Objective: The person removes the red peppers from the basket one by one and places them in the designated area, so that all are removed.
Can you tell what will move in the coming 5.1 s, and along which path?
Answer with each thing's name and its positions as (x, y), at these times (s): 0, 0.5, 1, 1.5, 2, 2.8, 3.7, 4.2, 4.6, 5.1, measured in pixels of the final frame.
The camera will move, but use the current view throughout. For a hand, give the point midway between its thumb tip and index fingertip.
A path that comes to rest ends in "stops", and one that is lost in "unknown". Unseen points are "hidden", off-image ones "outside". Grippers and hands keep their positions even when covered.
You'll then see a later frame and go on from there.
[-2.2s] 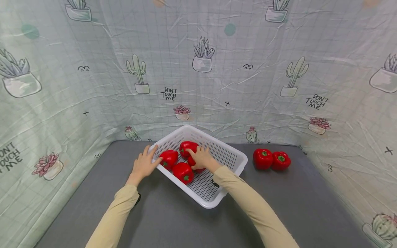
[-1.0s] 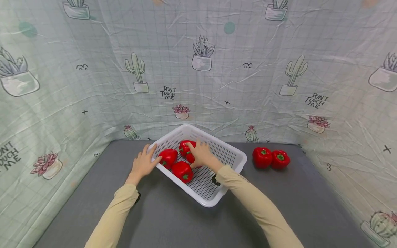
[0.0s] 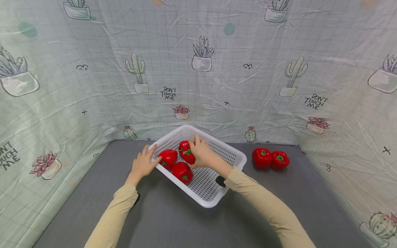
red bell pepper: (190, 156) (190, 156) (196, 157) (208, 161) (223, 166) (240, 172) (258, 175) (263, 174) stops
right hand: (188, 155) (189, 155) (194, 156) (204, 160) (218, 166) (236, 172) (254, 175) (261, 174) stops

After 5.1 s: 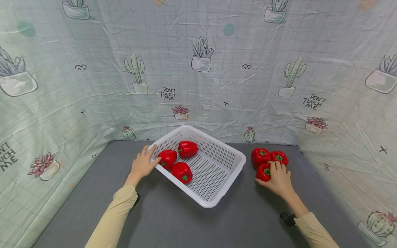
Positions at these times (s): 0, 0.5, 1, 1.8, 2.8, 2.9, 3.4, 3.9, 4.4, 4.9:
right hand: (263, 172) (262, 172) (262, 173) (265, 175) (264, 173) (263, 171) (249, 161) (230, 152) (218, 143) (204, 129)

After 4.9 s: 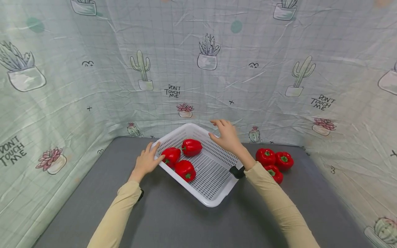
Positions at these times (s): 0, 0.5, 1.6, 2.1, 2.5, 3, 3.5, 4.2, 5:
right hand: (209, 128) (202, 127) (188, 138) (187, 145) (187, 149) (190, 151) (191, 152) (189, 149) (190, 145)

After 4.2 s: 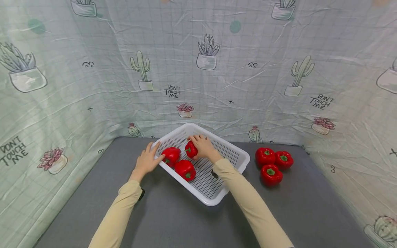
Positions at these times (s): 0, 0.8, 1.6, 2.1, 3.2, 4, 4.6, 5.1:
red bell pepper: (192, 149) (192, 144) (206, 147) (217, 156) (243, 164) (270, 171) (291, 175) (298, 175)
right hand: (189, 149) (190, 145) (203, 148) (214, 157) (240, 165) (268, 170) (290, 173) (298, 172)

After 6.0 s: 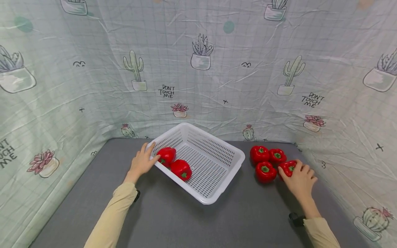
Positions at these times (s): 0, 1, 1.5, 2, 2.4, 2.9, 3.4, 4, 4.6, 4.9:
right hand: (289, 166) (285, 166) (287, 167) (287, 166) (290, 167) (293, 166) (284, 162) (264, 160) (240, 155) (229, 149)

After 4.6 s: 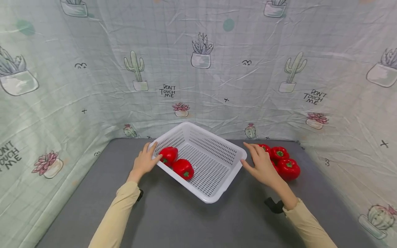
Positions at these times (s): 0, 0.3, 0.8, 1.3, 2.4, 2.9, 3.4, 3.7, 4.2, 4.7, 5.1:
right hand: (242, 154) (230, 147) (213, 138) (196, 130) (176, 154) (178, 165) (178, 167) (180, 171) (184, 170) (183, 169) (182, 165)

